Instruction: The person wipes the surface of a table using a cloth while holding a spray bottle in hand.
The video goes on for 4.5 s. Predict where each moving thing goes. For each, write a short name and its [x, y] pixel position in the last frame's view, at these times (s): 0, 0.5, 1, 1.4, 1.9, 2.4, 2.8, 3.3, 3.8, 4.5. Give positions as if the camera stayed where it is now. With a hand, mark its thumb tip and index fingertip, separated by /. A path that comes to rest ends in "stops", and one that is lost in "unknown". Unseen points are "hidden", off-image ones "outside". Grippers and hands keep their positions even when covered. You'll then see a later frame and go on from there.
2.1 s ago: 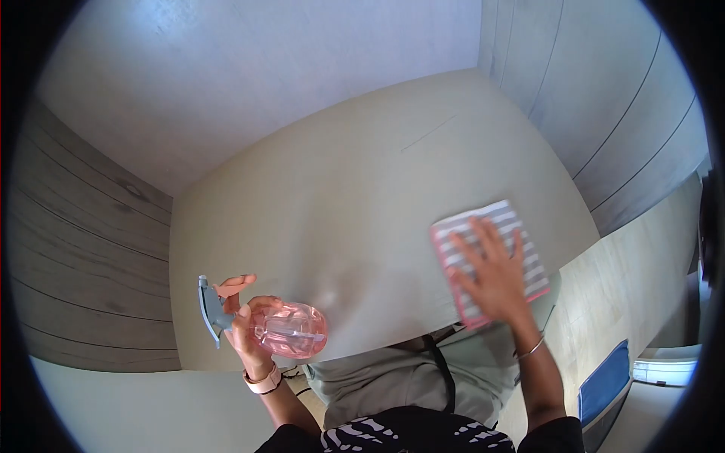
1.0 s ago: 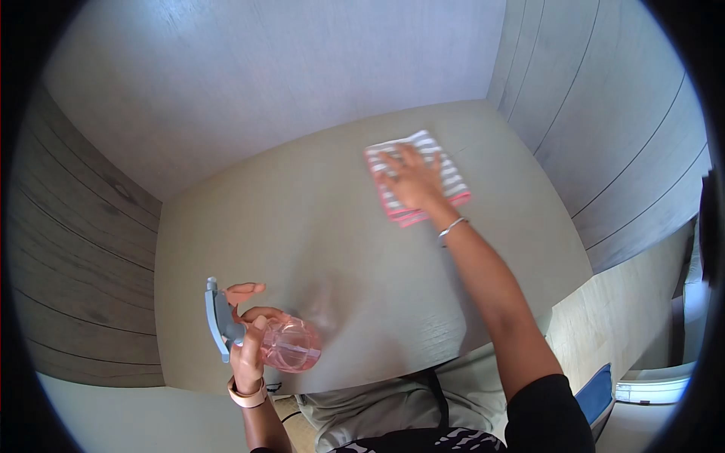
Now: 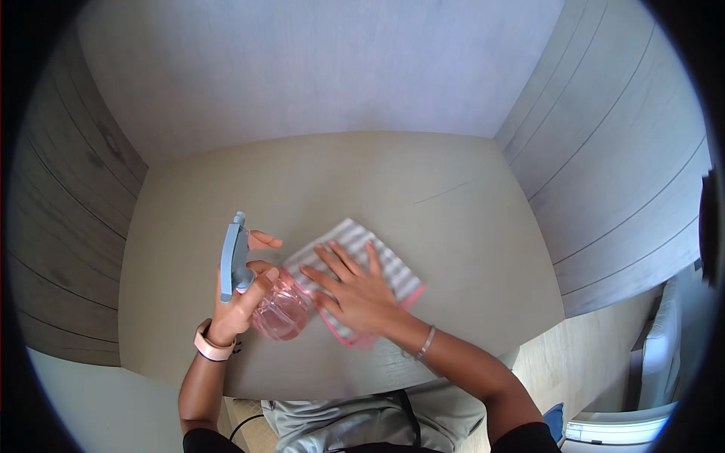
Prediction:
grey and white striped cloth with pink trim: [353, 282] [406, 202] [514, 197] [521, 223] [540, 300] [449, 360] [515, 331] [476, 287] [465, 353] [468, 257]
pink spray bottle with grey nozzle: [268, 298] [299, 329] [340, 380] [342, 374] [334, 371] [334, 367] [334, 372] [337, 365] [337, 365] [316, 382]
left hand: [270, 276]/[265, 244] [294, 303]/[292, 277] [335, 350]/[335, 329] [336, 341]/[336, 324] [325, 338]/[329, 320] [322, 332]/[329, 316] [321, 336]/[325, 319] [322, 327]/[328, 309] [331, 326]/[339, 311] [304, 348]/[317, 334]
right hand: [319, 296]/[309, 264] [369, 203]/[371, 181] [486, 190]/[491, 171] [496, 218]/[500, 193] [521, 293]/[531, 269] [418, 357]/[432, 328] [489, 328]/[501, 300] [440, 286]/[450, 252] [431, 360]/[438, 327] [435, 249]/[448, 220]

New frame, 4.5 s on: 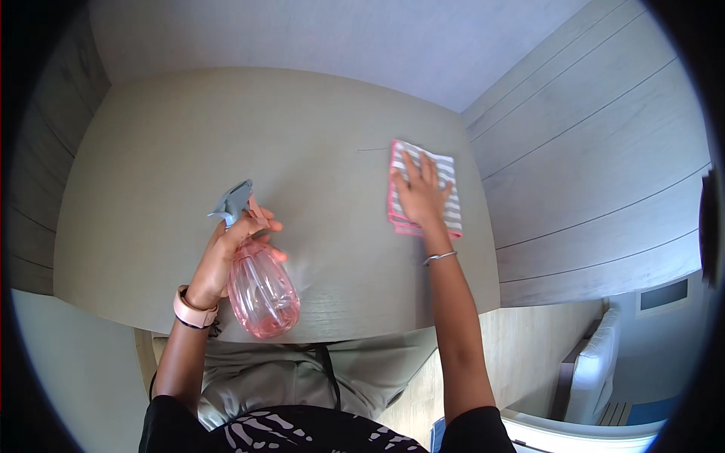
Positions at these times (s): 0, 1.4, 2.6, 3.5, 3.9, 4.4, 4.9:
grey and white striped cloth with pink trim: [425, 190] [309, 274] [364, 235] [361, 209] [252, 333] [266, 123] [260, 144]
pink spray bottle with grey nozzle: [257, 273] [146, 252] [115, 207] [134, 192] [118, 196] [108, 200] [124, 197]
left hand: [256, 216]/[270, 214] [119, 175]/[147, 161] [96, 134]/[131, 124] [121, 131]/[145, 125] [99, 135]/[125, 126] [80, 153]/[103, 139] [102, 144]/[128, 129]
right hand: [395, 174]/[410, 155] [280, 309]/[243, 289] [340, 330]/[310, 243] [314, 217]/[311, 180] [213, 380]/[185, 343] [213, 132]/[225, 101] [215, 152]/[220, 116]

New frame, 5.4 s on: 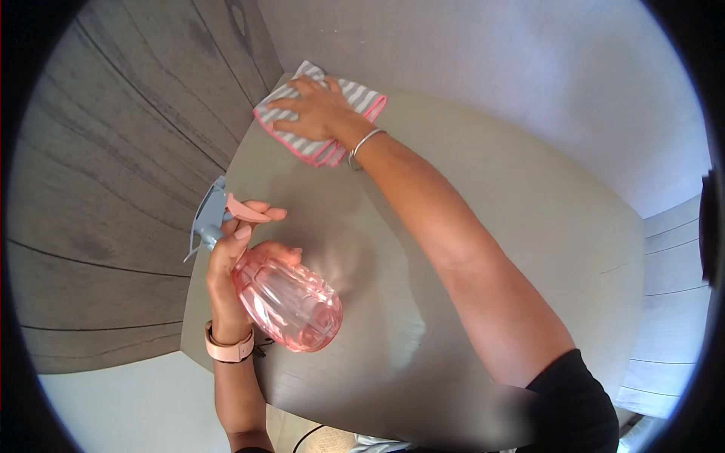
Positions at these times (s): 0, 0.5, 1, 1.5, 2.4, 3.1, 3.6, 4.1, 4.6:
grey and white striped cloth with pink trim: [318, 116] [388, 127] [358, 158] [387, 118] [452, 192] [360, 237] [376, 177] [347, 241] [346, 202]
pink spray bottle with grey nozzle: [273, 285] [266, 288] [196, 285] [204, 225] [319, 183] [254, 282] [242, 286] [258, 268] [320, 286]
left hand: [237, 226]/[265, 205] [225, 236]/[253, 213] [180, 252]/[196, 242] [199, 197]/[214, 196] [312, 148]/[323, 149] [230, 231]/[247, 215] [219, 231]/[233, 220] [238, 216]/[252, 203] [297, 228]/[311, 205]
right hand: [274, 128]/[270, 105] [345, 128]/[341, 106] [320, 158]/[329, 135] [355, 118]/[372, 99] [419, 185]/[428, 162] [318, 251]/[317, 207] [332, 185]/[332, 152] [314, 262]/[297, 226] [311, 214]/[302, 175]

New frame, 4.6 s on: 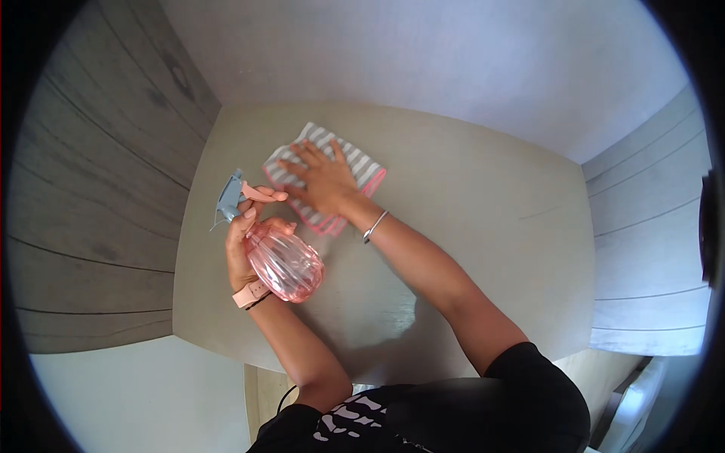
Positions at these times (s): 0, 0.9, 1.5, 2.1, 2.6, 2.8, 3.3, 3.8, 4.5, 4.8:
grey and white striped cloth with pink trim: [323, 178] [537, 163] [463, 187] [397, 137] [474, 93] [531, 76] [560, 134] [448, 247] [527, 244] [523, 206]
pink spray bottle with grey nozzle: [273, 250] [278, 240] [263, 183] [262, 214] [303, 282] [313, 272] [311, 270] [294, 290] [282, 297] [277, 298]
left hand: [248, 211]/[266, 191] [255, 204]/[272, 193] [243, 142]/[263, 132] [233, 174]/[256, 158] [273, 245]/[292, 223] [283, 237]/[302, 215] [282, 231]/[300, 208] [273, 256]/[287, 241] [260, 270]/[271, 248] [258, 271]/[269, 251]
right hand: [292, 192]/[283, 161] [513, 146]/[523, 132] [424, 187]/[431, 155] [357, 150]/[351, 119] [444, 80]/[448, 65] [496, 57]/[503, 44] [530, 117]/[539, 94] [414, 240]/[427, 208] [503, 236]/[515, 208] [497, 190]/[511, 167]

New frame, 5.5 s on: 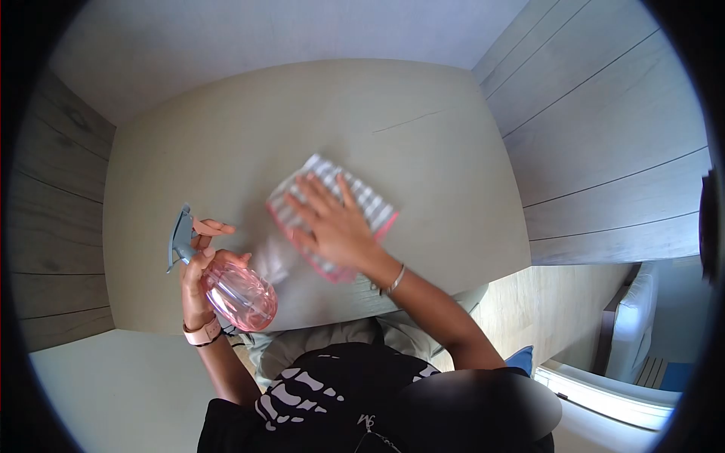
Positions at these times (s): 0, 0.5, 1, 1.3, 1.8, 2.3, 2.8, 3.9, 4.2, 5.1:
grey and white striped cloth with pink trim: [331, 217] [442, 223] [347, 179] [305, 270] [362, 193] [383, 143] [220, 161] [439, 232] [441, 287] [382, 175]
pink spray bottle with grey nozzle: [229, 283] [207, 285] [206, 281] [217, 284] [188, 259] [181, 253] [186, 230] [325, 227] [353, 242] [208, 136]
left hand: [206, 249]/[216, 227] [185, 255]/[194, 232] [186, 253]/[197, 236] [196, 253]/[203, 233] [166, 212]/[186, 194] [153, 211]/[178, 194] [148, 191]/[177, 171] [355, 190]/[350, 186] [392, 210]/[384, 210] [198, 84]/[219, 85]
right hand: [297, 229]/[296, 189] [411, 218]/[420, 186] [310, 178]/[320, 147] [271, 289]/[262, 254] [318, 196]/[323, 162] [336, 140]/[345, 112] [184, 189]/[176, 161] [411, 224]/[419, 195] [414, 283]/[426, 255] [341, 159]/[361, 134]

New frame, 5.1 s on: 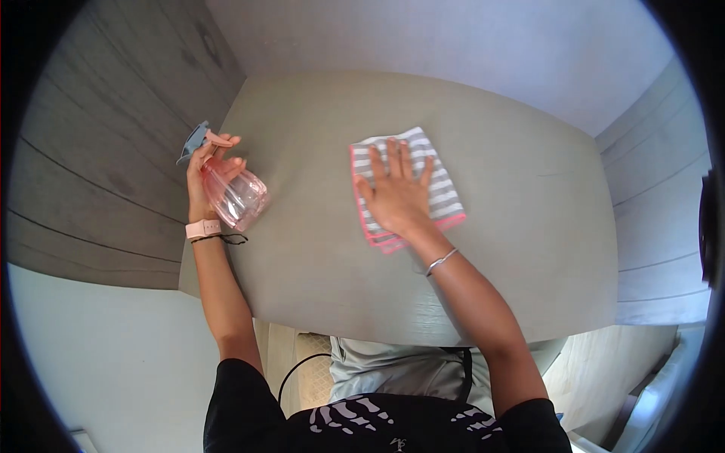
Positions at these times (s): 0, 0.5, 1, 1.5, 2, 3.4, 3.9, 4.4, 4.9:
grey and white striped cloth with pink trim: [407, 188] [352, 220] [367, 165] [274, 172] [267, 110] [386, 203] [474, 264] [495, 191] [366, 149]
pink spray bottle with grey nozzle: [228, 186] [232, 185] [230, 195] [229, 191] [226, 194] [231, 187] [225, 190] [258, 229] [304, 269]
left hand: [204, 142]/[225, 135] [210, 140]/[227, 142] [207, 147]/[229, 141] [202, 147]/[227, 135] [202, 154]/[227, 143] [209, 144]/[230, 134] [202, 143]/[226, 137] [231, 172]/[260, 161] [270, 214]/[303, 201]
right hand: [361, 181]/[377, 149] [322, 237]/[306, 208] [330, 166]/[329, 141] [244, 198]/[230, 170] [234, 123]/[233, 105] [347, 219]/[338, 182] [439, 289]/[431, 253] [458, 187]/[461, 151] [321, 164]/[312, 135]

